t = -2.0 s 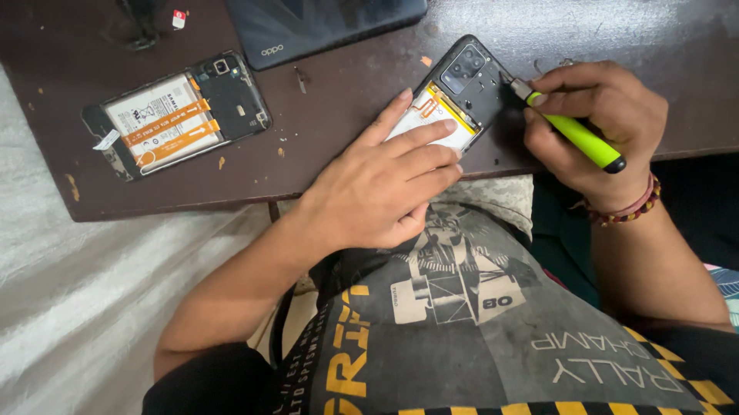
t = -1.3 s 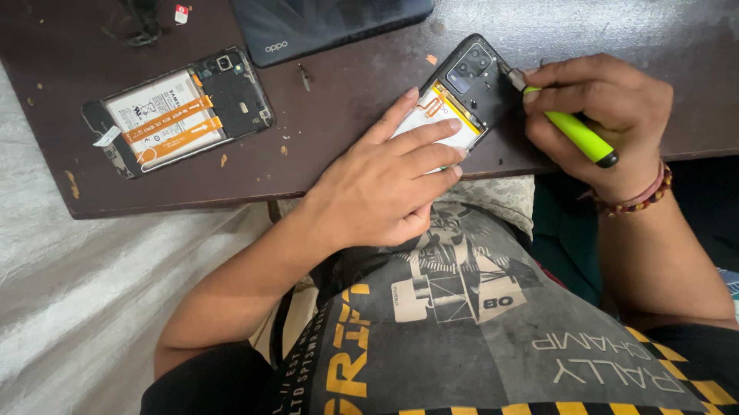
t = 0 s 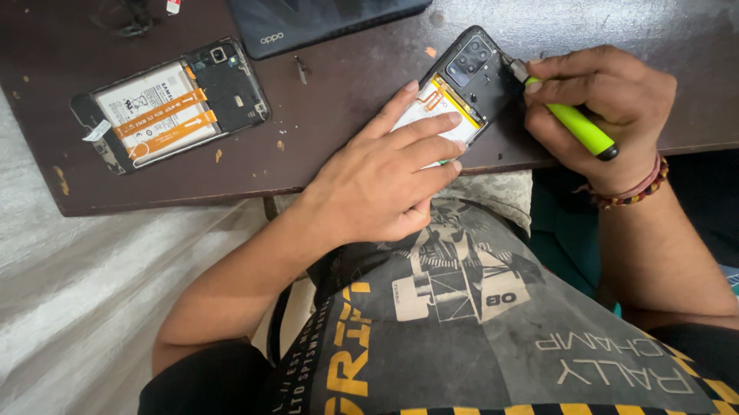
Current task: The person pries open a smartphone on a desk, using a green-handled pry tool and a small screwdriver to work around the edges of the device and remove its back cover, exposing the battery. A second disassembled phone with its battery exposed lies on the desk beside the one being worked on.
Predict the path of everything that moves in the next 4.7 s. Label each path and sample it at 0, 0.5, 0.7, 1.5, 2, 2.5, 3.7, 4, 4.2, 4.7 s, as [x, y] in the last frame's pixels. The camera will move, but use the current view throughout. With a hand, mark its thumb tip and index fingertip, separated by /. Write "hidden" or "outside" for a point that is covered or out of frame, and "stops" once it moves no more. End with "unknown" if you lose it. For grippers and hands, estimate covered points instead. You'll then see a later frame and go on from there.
green-handled screwdriver: [572, 119] [576, 115] [571, 114] [564, 104] [571, 111] [566, 128] [534, 120] stops
left hand: [426, 194]/[448, 174] [425, 194]/[450, 172] [425, 194]/[451, 169] [428, 189]/[452, 169] [426, 189]/[450, 169] [419, 190]/[444, 170] [399, 195]/[428, 177] stops
right hand: [529, 103]/[541, 95] [532, 102]/[541, 89] [527, 100]/[539, 86] [527, 86]/[538, 82] [529, 97]/[541, 91] [534, 87]/[523, 82] [499, 72]/[497, 53] [501, 68]/[500, 55] [505, 70]/[503, 57] [504, 77]/[506, 60]

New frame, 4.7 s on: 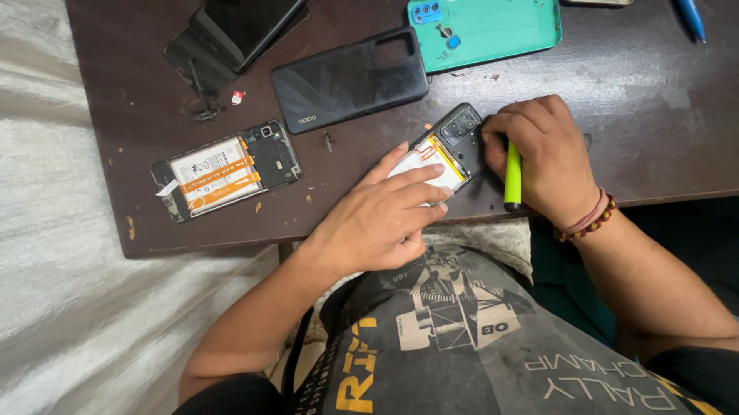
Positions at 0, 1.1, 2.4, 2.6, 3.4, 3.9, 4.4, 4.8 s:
green-handled screwdriver: [513, 171] [520, 177] [517, 174] [520, 173] [545, 180] [525, 191] [569, 203] [554, 194]
left hand: [415, 231]/[436, 216] [416, 231]/[438, 216] [416, 229]/[439, 214] [417, 228]/[439, 213] [420, 223]/[444, 208] [420, 224]/[444, 209] [422, 226]/[446, 211] [431, 222]/[448, 210]
right hand: [490, 140]/[489, 129] [494, 146]/[491, 128] [494, 143]/[490, 128] [496, 143]/[500, 133] [510, 152]/[514, 142] [488, 176]/[488, 131] [522, 174]/[541, 175] [522, 160]/[528, 148]

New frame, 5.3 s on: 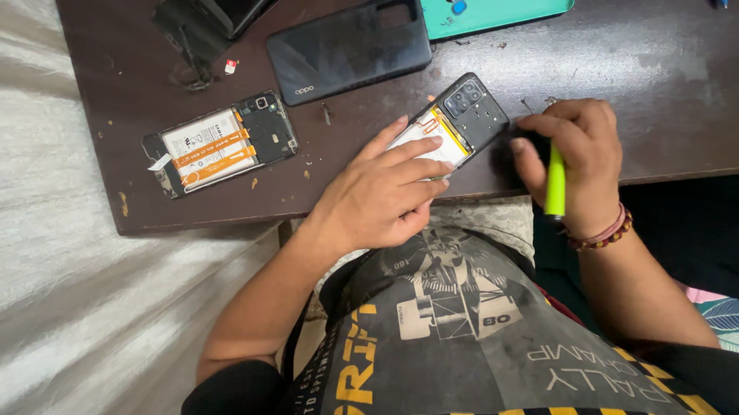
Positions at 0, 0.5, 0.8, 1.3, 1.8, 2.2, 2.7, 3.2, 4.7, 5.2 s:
green-handled screwdriver: [557, 178] [587, 163] [599, 124] [573, 145] [602, 133] [604, 144] [601, 158] [581, 165] [563, 164] [564, 162]
left hand: [424, 203]/[438, 192] [426, 202]/[436, 192] [426, 201]/[440, 186] [426, 201]/[438, 189] [428, 205]/[442, 196] [431, 210]/[446, 198] [431, 209]/[445, 201] [432, 210]/[446, 200] [443, 215]/[454, 204] [442, 211]/[455, 203]
right hand: [519, 141]/[527, 129] [545, 141]/[580, 126] [568, 127]/[599, 107] [551, 154]/[553, 138] [567, 134]/[609, 122] [568, 142]/[608, 133] [560, 149]/[607, 139] [546, 153]/[583, 152] [524, 148]/[555, 153] [526, 149]/[554, 150]

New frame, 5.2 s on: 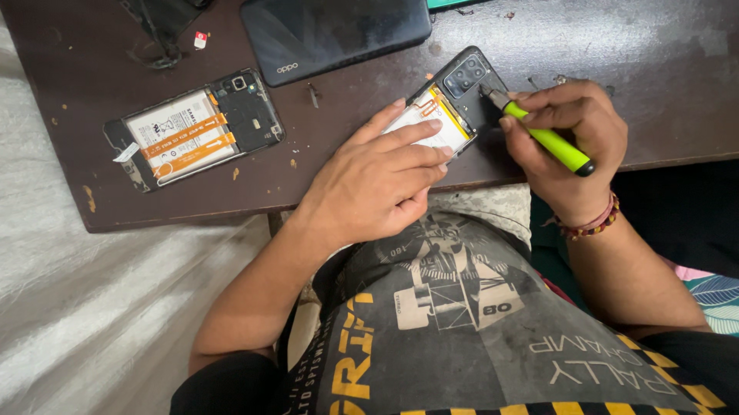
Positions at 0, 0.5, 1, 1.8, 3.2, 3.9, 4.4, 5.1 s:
green-handled screwdriver: [544, 135] [544, 135] [545, 134] [544, 135] [545, 131] [542, 172] [539, 180] [541, 153]
left hand: [422, 188]/[436, 179] [423, 188]/[437, 179] [424, 188]/[436, 179] [424, 188]/[436, 179] [422, 186]/[434, 177] [437, 179]/[434, 169] [448, 183]/[442, 163] [448, 178]/[442, 163]
right hand: [507, 122]/[534, 122] [504, 120]/[533, 122] [502, 117]/[533, 123] [503, 120]/[530, 122] [507, 115]/[533, 117] [514, 171]/[535, 160] [522, 188]/[547, 161] [544, 161]/[549, 143]

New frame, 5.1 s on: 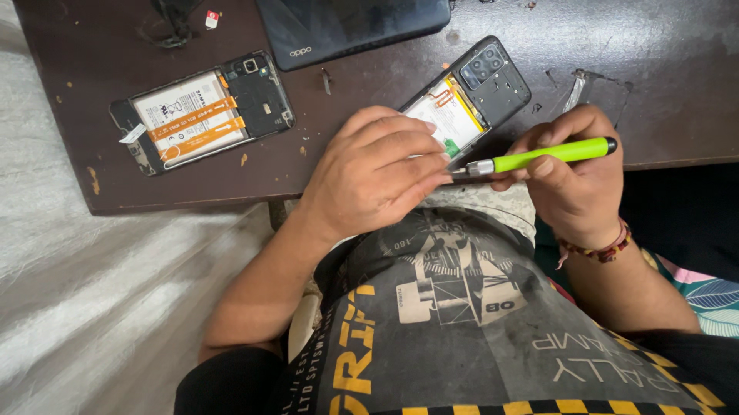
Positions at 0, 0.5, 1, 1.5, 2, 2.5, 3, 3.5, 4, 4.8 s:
green-handled screwdriver: [540, 157] [515, 173] [443, 159] [455, 174] [457, 167] [464, 158] [480, 167] [481, 172] [487, 175] [481, 186]
double-ended metal screwdriver shaft: hidden hidden hidden [484, 160] [568, 137] [489, 163] [593, 127] [548, 159] [499, 174] hidden
left hand: [445, 178]/[439, 163] [454, 185]/[454, 166] [461, 170]/[483, 138] [474, 176]/[472, 166] [464, 176]/[457, 170] [474, 163]/[471, 163] [486, 180]/[478, 165] [487, 181]/[470, 176] [490, 187]/[471, 180] [485, 152]/[486, 154]
right hand: [543, 165]/[550, 147] [537, 178]/[528, 162] [462, 196]/[454, 164] [486, 182]/[487, 152] [636, 125]/[630, 113] [498, 172]/[519, 158] [546, 154]/[554, 140] [510, 180]/[507, 156] [509, 178]/[500, 160] [486, 208]/[486, 202]

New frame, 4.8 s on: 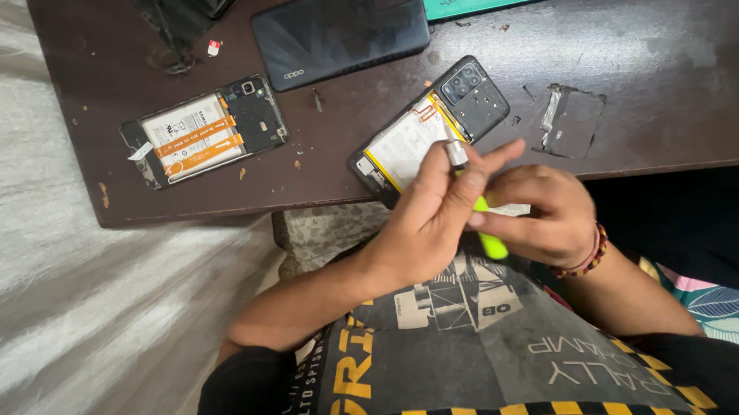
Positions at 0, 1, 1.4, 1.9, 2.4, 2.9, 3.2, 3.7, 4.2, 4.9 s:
green-handled screwdriver: [476, 203] [553, 93] [522, 102] [514, 99] [583, 51] [576, 59] [567, 58] [589, 44] [584, 43] [570, 48]
left hand: [476, 169]/[479, 171] [463, 172]/[449, 127] [460, 171]/[449, 128] [458, 168]/[447, 123] [462, 169]/[450, 126] stops
right hand: [484, 225]/[482, 218] [538, 103]/[576, 71] [512, 125]/[532, 70] [509, 121]/[522, 87] [540, 82]/[567, 48] [548, 74]/[579, 43] [539, 83]/[567, 44] [558, 70]/[582, 43] [569, 66]/[589, 40] [556, 64]/[571, 38]

